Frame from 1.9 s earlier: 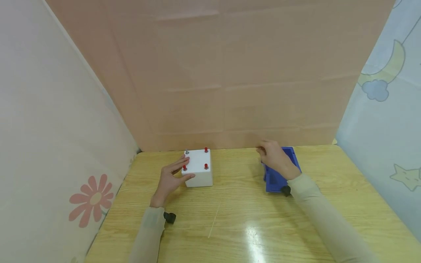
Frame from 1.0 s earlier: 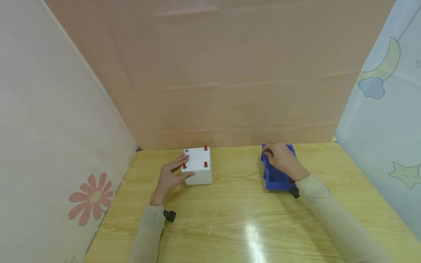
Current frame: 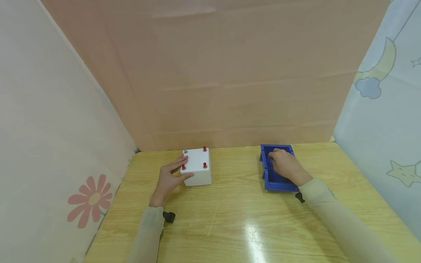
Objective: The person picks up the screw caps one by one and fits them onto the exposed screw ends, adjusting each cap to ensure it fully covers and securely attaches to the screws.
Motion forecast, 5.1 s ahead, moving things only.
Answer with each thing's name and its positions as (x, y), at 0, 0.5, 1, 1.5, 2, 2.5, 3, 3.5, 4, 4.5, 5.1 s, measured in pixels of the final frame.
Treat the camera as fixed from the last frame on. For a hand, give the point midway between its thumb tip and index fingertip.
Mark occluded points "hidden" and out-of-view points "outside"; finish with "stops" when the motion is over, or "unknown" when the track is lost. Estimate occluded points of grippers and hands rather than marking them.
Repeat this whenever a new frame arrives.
right hand: (276, 161) (280, 168) (283, 170) (283, 170) (282, 171) (282, 171) (282, 171) (282, 169) (282, 167) (282, 163) (276, 159)

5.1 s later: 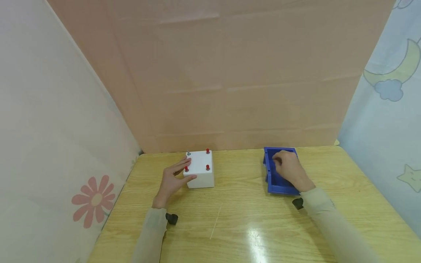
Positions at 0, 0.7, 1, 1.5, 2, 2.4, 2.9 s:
red screw cap: hidden hidden hidden (266, 154) (263, 153) (259, 153) (256, 152)
right hand: (279, 161) (277, 158) (275, 157) (271, 156) (267, 155) (263, 155) (260, 156)

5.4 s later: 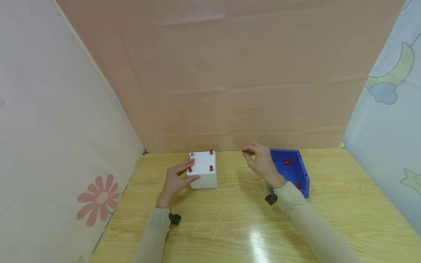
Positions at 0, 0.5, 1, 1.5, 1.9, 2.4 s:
red screw cap: (244, 151) (241, 150) (239, 150) (236, 150) (234, 150) (232, 150)
right hand: (246, 154) (243, 153) (241, 152) (238, 152) (236, 153) (233, 151)

